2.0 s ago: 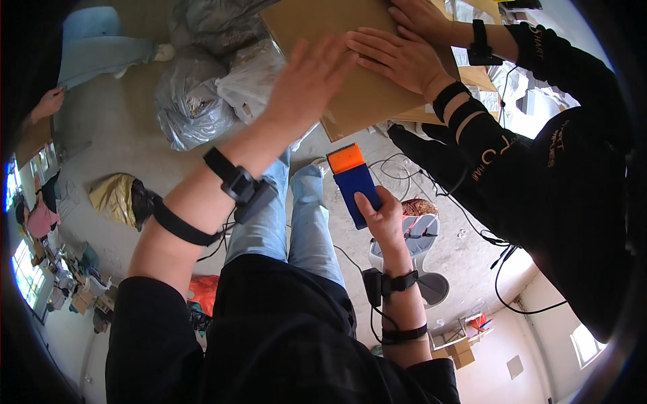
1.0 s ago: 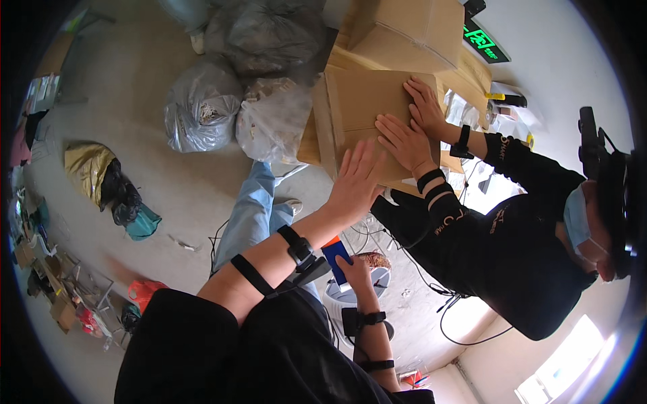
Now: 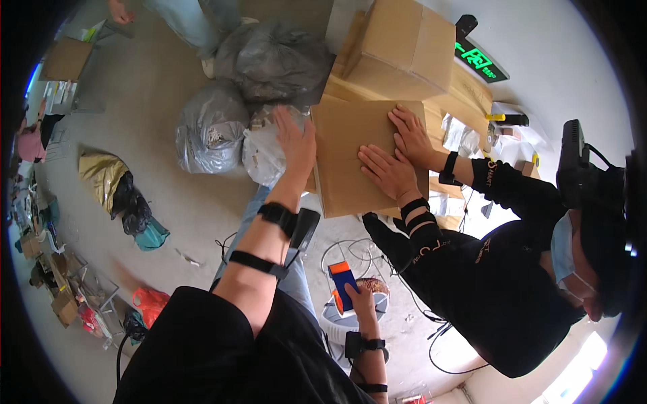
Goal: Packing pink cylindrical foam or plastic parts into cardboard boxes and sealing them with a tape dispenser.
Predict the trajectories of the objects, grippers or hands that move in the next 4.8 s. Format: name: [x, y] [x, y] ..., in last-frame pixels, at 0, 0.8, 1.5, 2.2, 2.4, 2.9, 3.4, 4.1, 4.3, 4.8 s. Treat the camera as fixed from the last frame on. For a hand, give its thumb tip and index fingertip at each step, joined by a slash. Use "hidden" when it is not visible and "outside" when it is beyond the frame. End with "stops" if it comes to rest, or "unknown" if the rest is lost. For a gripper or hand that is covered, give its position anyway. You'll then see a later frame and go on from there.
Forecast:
blue and orange tape dispenser: [343, 284] [343, 292] [340, 289] [322, 296] [324, 290] [323, 300] [331, 297] [346, 288] [333, 277] [319, 233]
brown cardboard box: [368, 158] [368, 155] [369, 150] [366, 151] [370, 150] [385, 158] [394, 163] [392, 171] stops
left hand: [316, 119]/[297, 116] [332, 180]/[312, 163] [328, 179]/[314, 158] [306, 171]/[290, 159] [316, 148]/[287, 130] [368, 97]/[366, 95] [361, 126]/[351, 129] [350, 216]/[347, 230] [345, 228]/[338, 231] [332, 139]/[328, 148]
right hand: [345, 282]/[349, 288] [343, 290]/[347, 295] [343, 292]/[344, 297] [325, 297]/[322, 301] [327, 294]/[325, 297] [328, 301]/[326, 306] [334, 299]/[334, 303] [347, 307]/[350, 301] [330, 299]/[337, 296] [313, 252]/[320, 255]

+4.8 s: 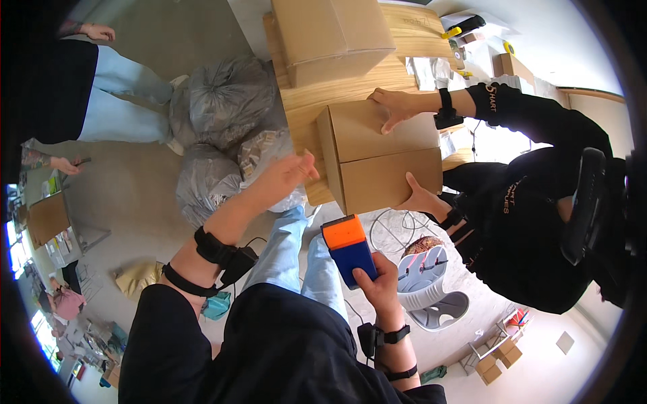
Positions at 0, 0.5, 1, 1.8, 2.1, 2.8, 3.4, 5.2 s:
blue and orange tape dispenser: [349, 249] [348, 230] [343, 177] [340, 172] [341, 172] [351, 227] [351, 225] [344, 256]
left hand: [312, 169]/[315, 176] [331, 184]/[326, 184] [323, 103]/[315, 101] [318, 111]/[312, 109] [331, 106]/[328, 95] [347, 127]/[350, 98] [360, 157]/[364, 119] [359, 217]/[375, 182]
right hand: [352, 269]/[360, 265] [350, 248]/[357, 245] [344, 188]/[347, 188] [344, 178]/[345, 186] [343, 176]/[345, 184] [352, 235]/[353, 241] [349, 231]/[351, 235] [345, 261]/[349, 266]

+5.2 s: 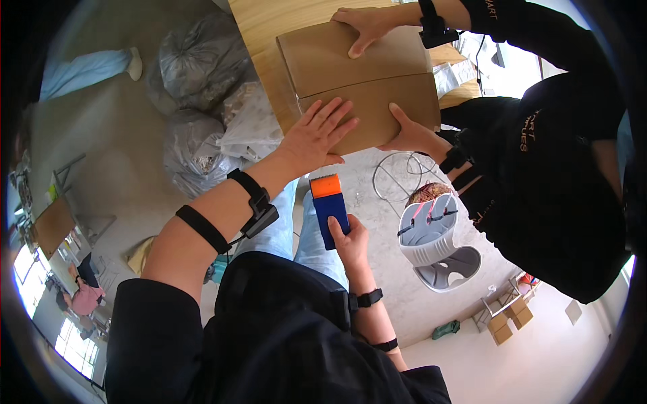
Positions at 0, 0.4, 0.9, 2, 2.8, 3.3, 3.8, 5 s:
blue and orange tape dispenser: [330, 210] [329, 198] [357, 232] [330, 62] [342, 67] [338, 71] [336, 68] [330, 56]
left hand: [341, 163]/[356, 120] [335, 162]/[357, 119] [338, 155]/[359, 117] [344, 150]/[356, 139] [308, 67]/[289, 41] [290, 60]/[276, 44] [294, 71]/[285, 57] [309, 136]/[318, 124]
right hand: [330, 216]/[337, 221] [331, 203]/[338, 213] [361, 236]/[368, 241] [318, 88]/[341, 90] [330, 95]/[345, 94] [321, 95]/[344, 96] [324, 90]/[346, 92] [311, 77]/[339, 78]

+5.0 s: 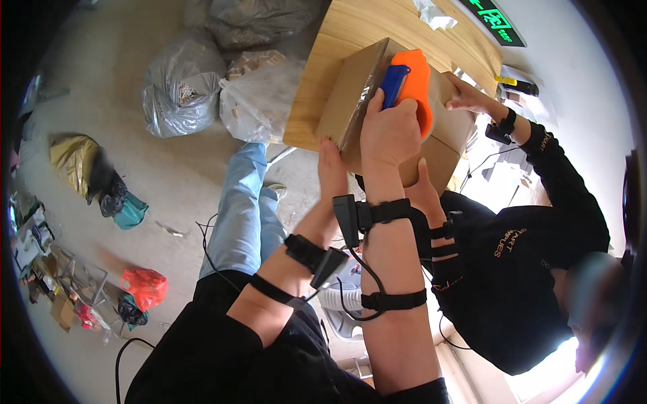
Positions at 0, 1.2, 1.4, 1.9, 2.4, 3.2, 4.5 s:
blue and orange tape dispenser: [407, 88] [410, 155] [408, 164] [425, 142] [423, 141] [422, 140] [462, 173]
left hand: [327, 136]/[333, 132] [393, 88]/[389, 97] [387, 113]/[381, 114] [336, 86]/[326, 93] [343, 92]/[332, 99] [343, 99]/[334, 101] [371, 104]/[360, 70]
right hand: [377, 90]/[397, 109] [421, 188]/[420, 167] [422, 192]/[421, 170] [439, 159]/[441, 149] [438, 154]/[438, 145] [436, 150]/[437, 145] [468, 179]/[470, 175]

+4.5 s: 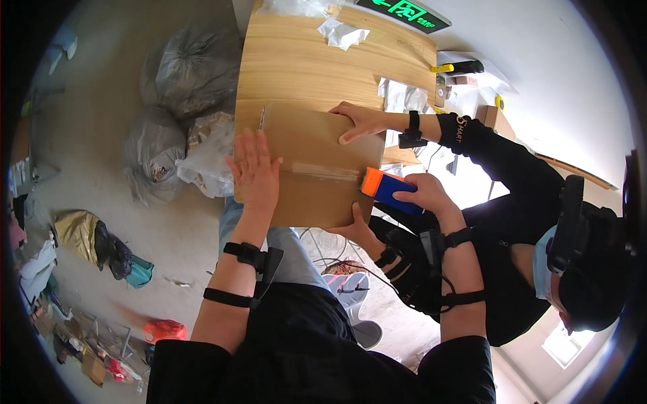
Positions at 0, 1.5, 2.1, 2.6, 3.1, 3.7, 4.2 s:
blue and orange tape dispenser: [391, 191] [407, 188] [401, 175] [420, 203] [322, 177] [178, 247] [135, 270]
left hand: [280, 159]/[261, 135] [366, 190]/[377, 169] [366, 187]/[372, 172] [394, 163]/[408, 163] [258, 188]/[249, 175] [230, 345]/[235, 346] [261, 343]/[263, 341]
right hand: [395, 196]/[404, 189] [410, 191]/[415, 184] [405, 179]/[411, 184] [418, 211]/[421, 212] [349, 213]/[353, 203] [184, 261]/[195, 243] [138, 277]/[138, 265]

